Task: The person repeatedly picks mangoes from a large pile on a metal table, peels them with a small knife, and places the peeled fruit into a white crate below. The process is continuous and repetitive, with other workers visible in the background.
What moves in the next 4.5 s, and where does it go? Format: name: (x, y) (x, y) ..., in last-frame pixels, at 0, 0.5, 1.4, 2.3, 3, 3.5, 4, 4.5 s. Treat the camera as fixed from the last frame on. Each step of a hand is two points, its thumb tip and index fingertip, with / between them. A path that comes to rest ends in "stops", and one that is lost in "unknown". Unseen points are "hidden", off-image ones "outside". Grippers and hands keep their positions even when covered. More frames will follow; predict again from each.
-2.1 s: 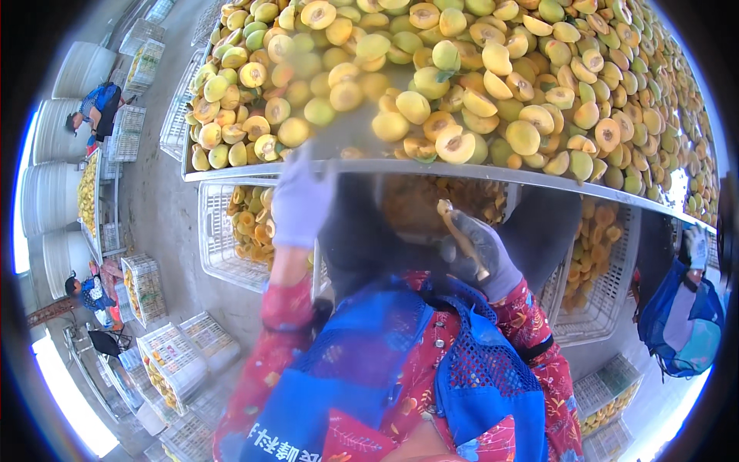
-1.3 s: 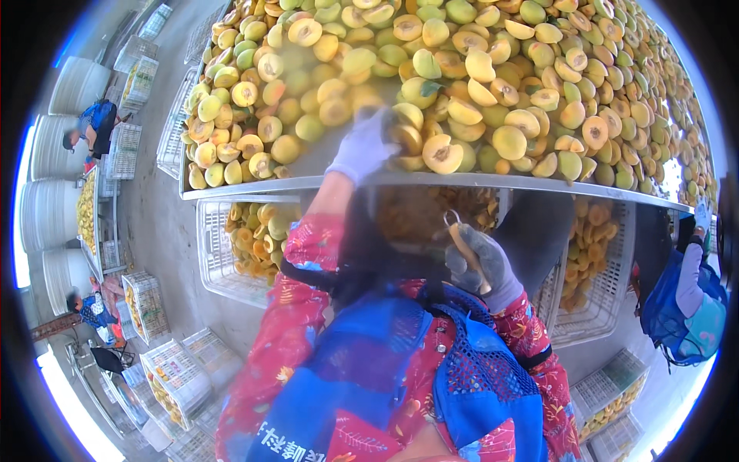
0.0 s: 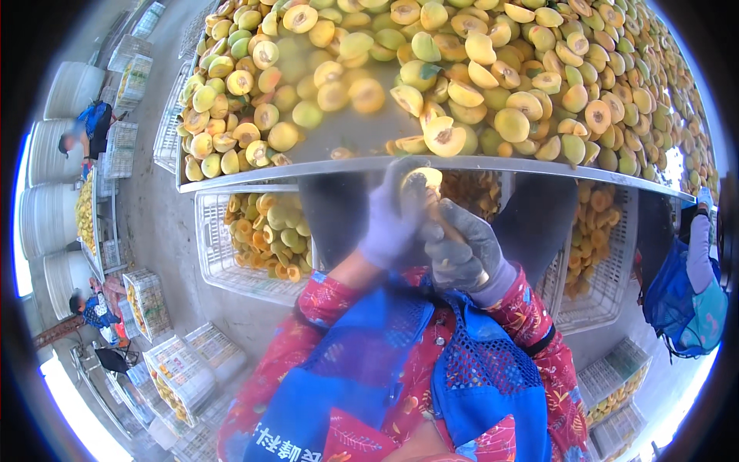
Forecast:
small pitting knife with wooden handle: (450, 231) (463, 220) (430, 200) (453, 244) (455, 251) (461, 229) (462, 239) (518, 242)
yellow fruit half: (421, 187) (289, 204) hidden hidden hidden hidden hidden hidden
yellow fruit half: (367, 95) (367, 95) (391, 154) (433, 191) (444, 215) (360, 212) hidden hidden
yellow fruit half: (411, 144) (411, 144) (411, 144) (411, 144) (411, 144) (411, 144) (417, 140) (409, 165)
left hand: (425, 179)/(420, 162) (275, 196)/(262, 191) (374, 148)/(378, 143) (422, 186)/(426, 180) (441, 206)/(446, 208) (353, 198)/(352, 185) (423, 154)/(416, 131) (388, 184)/(385, 155)
right hand: (448, 202)/(439, 229) (471, 202)/(439, 215) (422, 220)/(430, 207) (444, 219)/(437, 245) (447, 223)/(437, 246) (464, 204)/(452, 228) (462, 211)/(455, 231) (520, 228)/(512, 231)

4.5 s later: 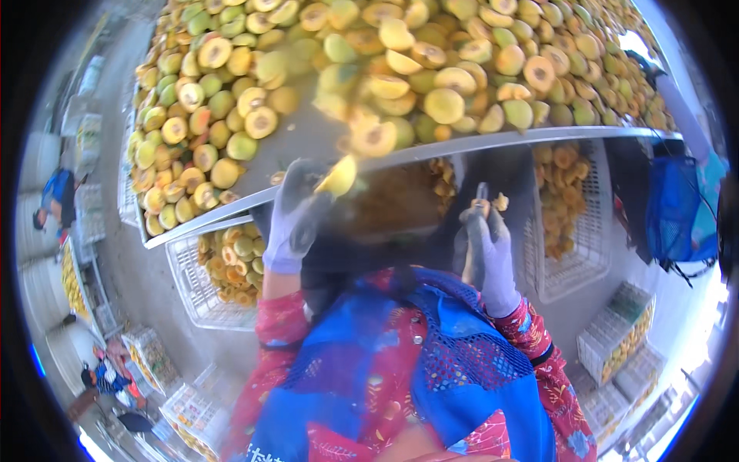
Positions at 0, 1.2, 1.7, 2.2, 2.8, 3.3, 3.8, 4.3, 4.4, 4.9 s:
small pitting knife with wooden handle: (477, 225) (395, 232) (401, 233) (407, 234) (437, 235) (399, 223) (389, 231) stops
yellow fruit half: (337, 177) (365, 223) (373, 217) (315, 229) hidden hidden hidden hidden hidden hidden
pale yellow fruit half: (373, 135) (373, 135) (373, 135) (373, 135) (388, 143) (362, 205) (368, 212) (378, 209) (377, 212) (373, 221)
left hand: (328, 198)/(321, 167) (381, 222)/(374, 197) (375, 200)/(380, 194) (331, 221)/(309, 201) (389, 141)/(376, 116) (340, 172)/(374, 179) (366, 202)/(362, 187) (378, 212)/(373, 197) (372, 207)/(370, 198) (381, 222)/(374, 199)
right hand: (475, 211)/(468, 215) (383, 255)/(391, 229) (384, 245)/(382, 263) (409, 199)/(374, 213) (432, 207)/(406, 209) (402, 247)/(394, 228) (387, 270)/(379, 232) (384, 256)/(381, 233) (386, 246)/(385, 243) (384, 251)/(386, 226)

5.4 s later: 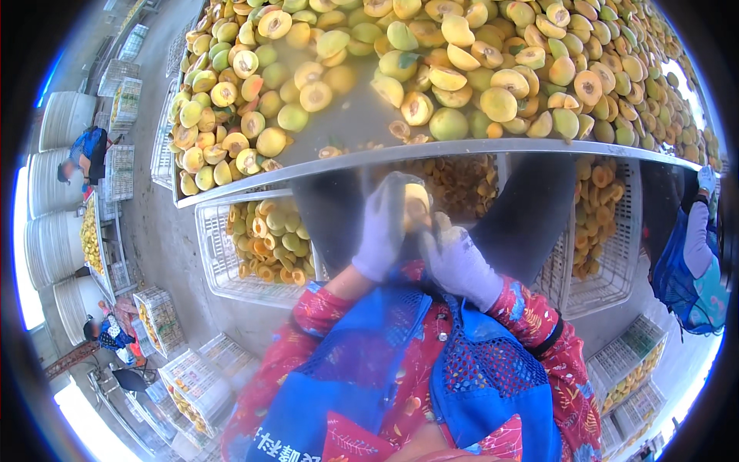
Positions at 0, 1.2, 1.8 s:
small pitting knife with wooden handle: (431, 222) (444, 245) (450, 224)
left hand: (409, 196)/(408, 185) (420, 199)/(420, 182) (292, 185)/(280, 166)
right hand: (421, 245)/(426, 226) (431, 216)/(425, 245) (448, 203)/(418, 200)

